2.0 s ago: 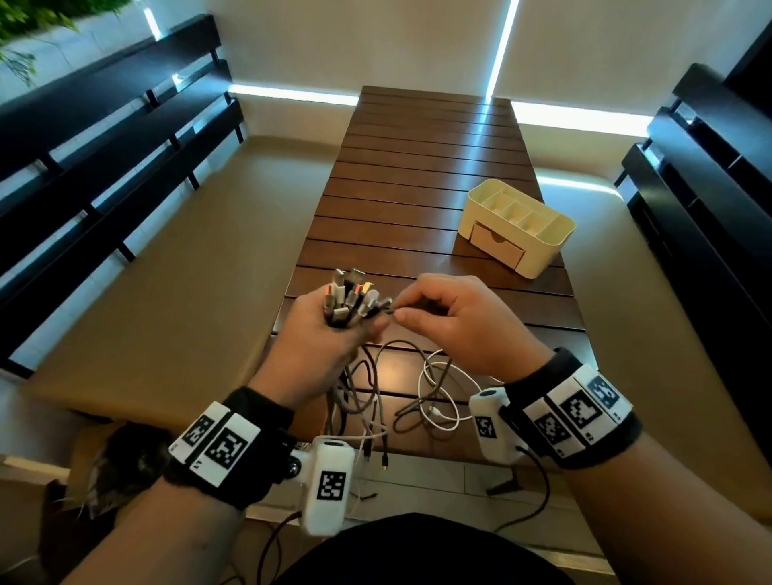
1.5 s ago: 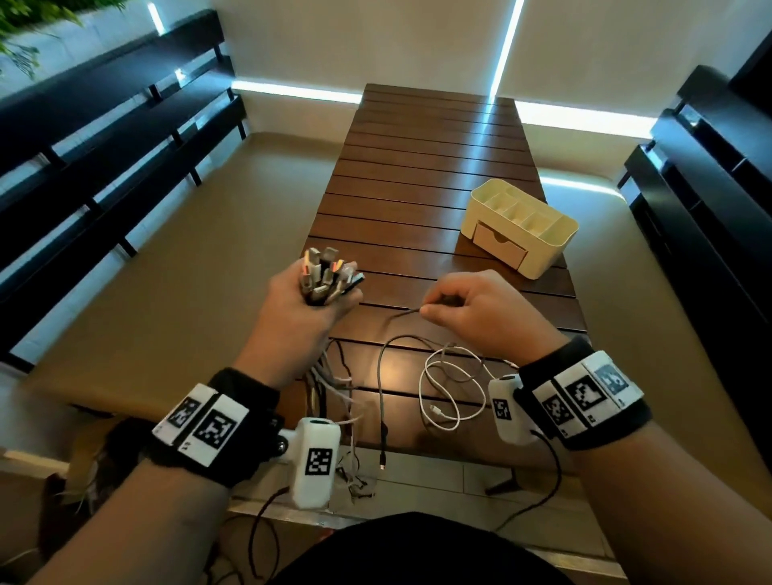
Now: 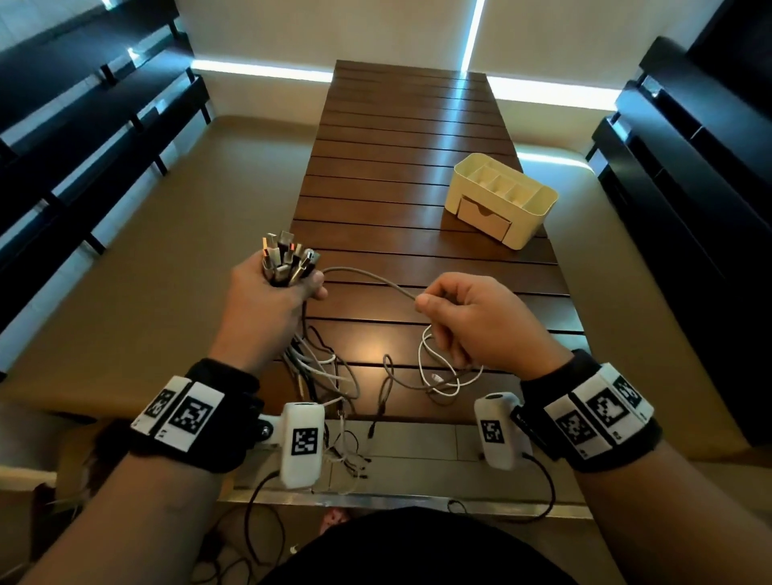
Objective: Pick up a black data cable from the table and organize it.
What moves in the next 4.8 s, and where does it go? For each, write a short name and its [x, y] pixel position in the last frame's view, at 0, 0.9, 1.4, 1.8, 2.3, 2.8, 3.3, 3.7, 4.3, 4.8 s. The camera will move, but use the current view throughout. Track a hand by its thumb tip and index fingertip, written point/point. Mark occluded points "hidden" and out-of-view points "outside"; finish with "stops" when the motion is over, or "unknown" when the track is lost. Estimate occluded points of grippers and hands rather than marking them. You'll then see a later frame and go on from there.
bundle of data cables: [287, 277] [340, 288] [372, 309] [401, 311] [409, 310] [415, 283] [418, 273] [381, 278] stops
black data cable: [388, 283] [427, 318] [431, 471] [465, 501] hidden hidden hidden hidden hidden hidden
white data cable: [444, 365] [444, 365] [444, 365] [444, 365] [444, 365] [444, 365] [444, 365] [444, 365] [448, 349] [444, 350]
left hand: [314, 272]/[312, 260] [367, 290]/[361, 281] [404, 308]/[398, 302] [439, 318]/[438, 316] [454, 326]/[431, 315] [456, 276]/[455, 284] [455, 261]/[452, 276] [415, 266]/[403, 286] [413, 275]/[404, 288] [409, 275]/[401, 290]
right hand: [419, 295]/[423, 314] [459, 339]/[459, 358] [430, 333]/[427, 314] [444, 314]/[426, 294] [451, 290]/[441, 269] [436, 361]/[415, 290] [425, 357]/[412, 342] [450, 370]/[451, 361] [497, 319]/[494, 313] [500, 332]/[500, 322]

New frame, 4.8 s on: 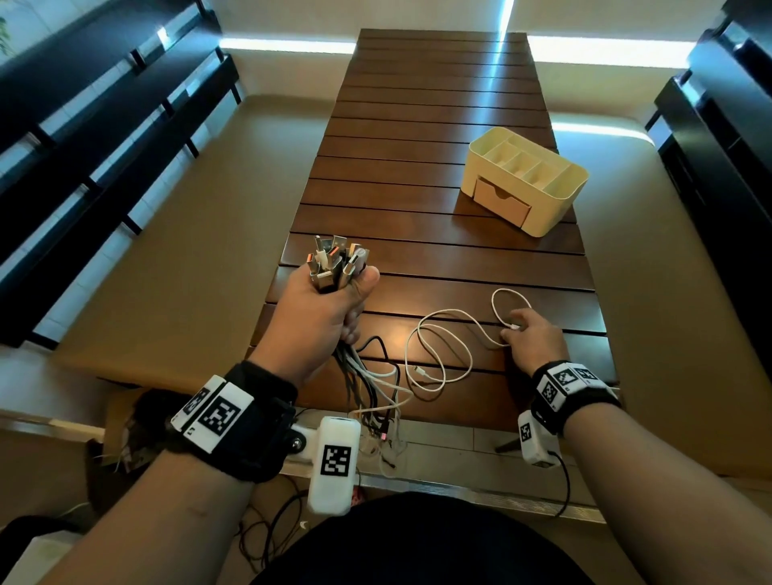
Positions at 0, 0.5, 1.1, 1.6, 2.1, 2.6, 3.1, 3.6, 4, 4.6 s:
bundle of data cables: [335, 280] [334, 277] [337, 269] [337, 262] [326, 256] [303, 261] [295, 258] [315, 276] [314, 272] [269, 249]
white data cable: [444, 345] [442, 344] [418, 343] [380, 332] [353, 353] [335, 363] [361, 359] [405, 378] [382, 305] [408, 280]
left hand: [375, 273]/[360, 290] [371, 270]/[356, 287] [373, 264]/[363, 277] [365, 253]/[367, 257] [355, 241]/[359, 253] [333, 245]/[340, 253] [340, 259]/[321, 256] [348, 280]/[341, 286] [348, 269]/[343, 269] [304, 251]/[303, 242]
right hand: [505, 329]/[508, 318] [488, 311]/[486, 316] [447, 282]/[444, 274] [418, 243]/[419, 240] [373, 262]/[365, 253] [358, 296]/[336, 252] [399, 282]/[400, 296] [406, 280]/[407, 292] [414, 297]/[421, 314] [429, 277]/[435, 295]

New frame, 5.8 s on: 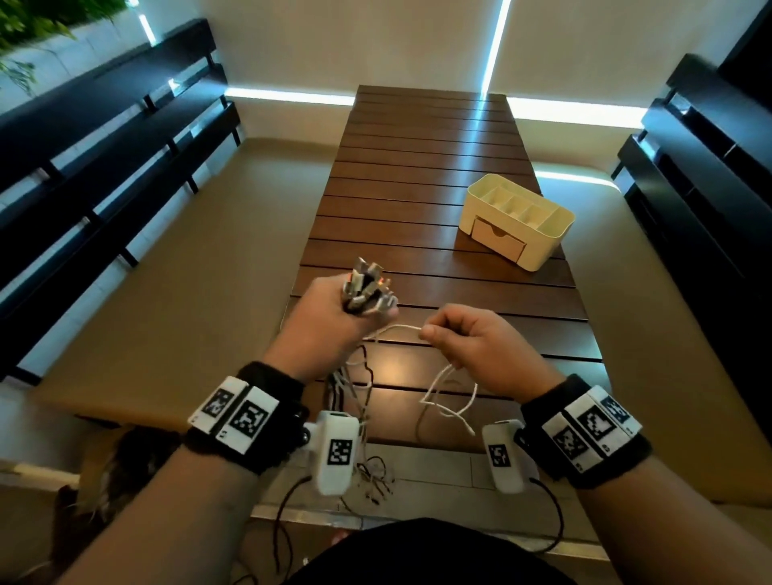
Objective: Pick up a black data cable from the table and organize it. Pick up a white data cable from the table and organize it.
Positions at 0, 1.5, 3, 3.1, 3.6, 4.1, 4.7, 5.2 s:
bundle of data cables: [365, 302] [386, 324] [336, 305] [338, 304] [343, 303] [342, 302] [340, 304] [350, 313]
white data cable: [437, 368] [431, 328] [437, 285] [440, 286] [453, 288] [445, 287] [425, 314] [405, 333]
left hand: [395, 307]/[385, 313] [414, 326]/[392, 335] [360, 304]/[353, 305] [362, 303]/[357, 305] [367, 299]/[360, 304] [366, 300]/[361, 304] [365, 302]/[358, 307] [374, 316]/[365, 317]
right hand: [425, 331]/[425, 342] [413, 328]/[412, 338] [434, 337]/[424, 328] [437, 331]/[427, 323] [446, 345]/[437, 309] [436, 326]/[425, 317] [446, 362]/[418, 357] [454, 304]/[457, 262]

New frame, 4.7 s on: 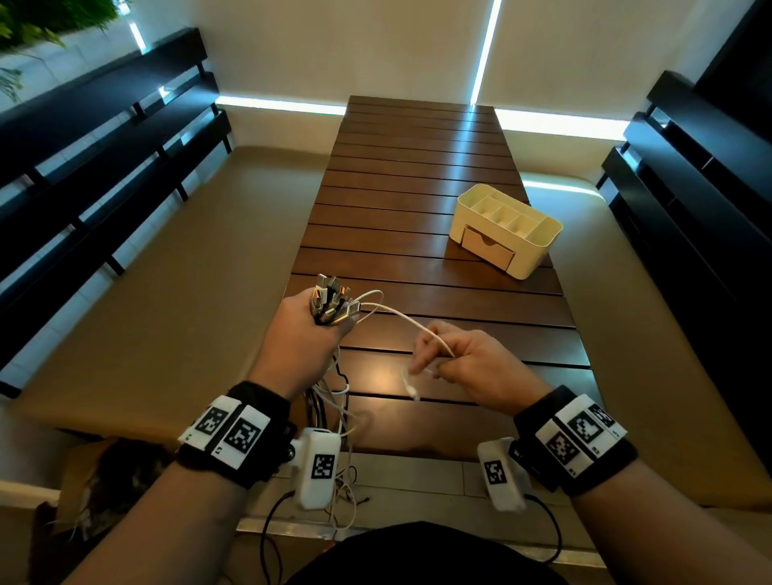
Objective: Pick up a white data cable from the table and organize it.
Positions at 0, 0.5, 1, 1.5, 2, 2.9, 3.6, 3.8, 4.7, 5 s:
bundle of data cables: [332, 314] [342, 322] [316, 318] [370, 330] [367, 269] [378, 232] [392, 223] [399, 238] [393, 258] [385, 273]
white data cable: [416, 323] [397, 342] [406, 413] hidden hidden hidden hidden hidden hidden hidden
left hand: [356, 312]/[349, 316] [366, 326]/[357, 327] [349, 319]/[339, 323] [406, 330]/[394, 344] [411, 251]/[394, 259] [437, 226]/[415, 222] [431, 220]/[430, 237] [443, 258]/[447, 261] [429, 298]/[433, 286] [430, 303]/[428, 290]
right hand: [437, 371]/[409, 366] [445, 313]/[447, 272] [425, 414]/[418, 394] [388, 420]/[387, 332] [370, 409]/[365, 358] [384, 346]/[372, 277] [449, 287]/[433, 206] [432, 255]/[423, 161] [374, 227]/[344, 218] [377, 230]/[346, 241]

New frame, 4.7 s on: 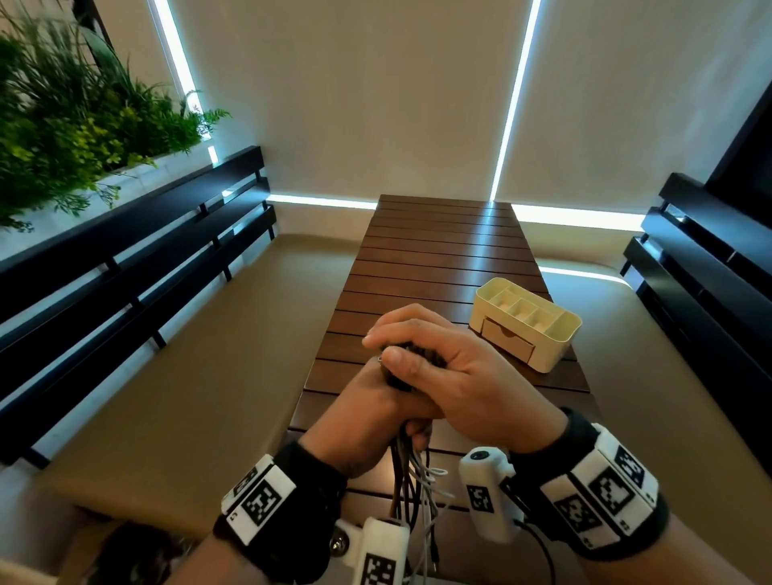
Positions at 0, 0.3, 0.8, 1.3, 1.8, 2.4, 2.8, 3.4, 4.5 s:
bundle of data cables: [404, 374] [396, 388] [364, 351] [367, 338] [342, 325] [336, 316] [331, 313] [306, 293] [299, 285]
left hand: [438, 410]/[441, 401] [439, 416]/[436, 406] [412, 350]/[385, 363] [406, 326]/[384, 341] [383, 308]/[363, 328] [379, 307]/[357, 328] [376, 307]/[359, 326] [348, 278]/[333, 300] [343, 268]/[326, 287]
right hand: [387, 348]/[362, 338] [389, 352]/[362, 357] [358, 460]/[354, 400] [359, 472]/[362, 440] [399, 424]/[417, 426] [423, 392]/[437, 415] [421, 379]/[421, 398] [424, 394]/[425, 420] [410, 445]/[393, 414]

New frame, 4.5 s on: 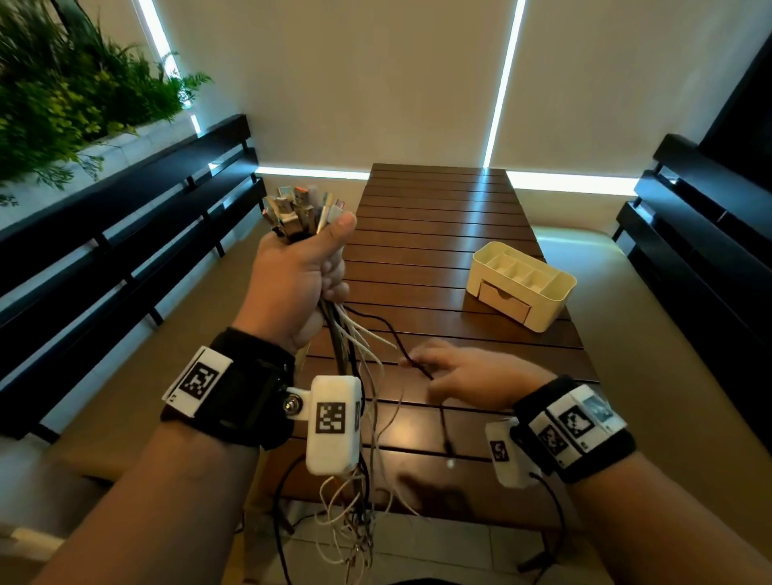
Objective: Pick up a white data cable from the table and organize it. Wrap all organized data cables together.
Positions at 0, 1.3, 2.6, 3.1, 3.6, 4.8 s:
bundle of data cables: [306, 236] [328, 280] [393, 317] [388, 269] [386, 261] [350, 271]
left hand: [349, 219]/[333, 238] [303, 165]/[295, 189] [434, 345]/[441, 324] [390, 282]/[391, 282] [401, 270]/[386, 295] [375, 280]/[370, 283]
right hand: [416, 394]/[398, 368] [387, 335]/[393, 337] [396, 311]/[401, 327] [415, 316]/[421, 326] [420, 318]/[423, 277] [394, 298]/[385, 290]

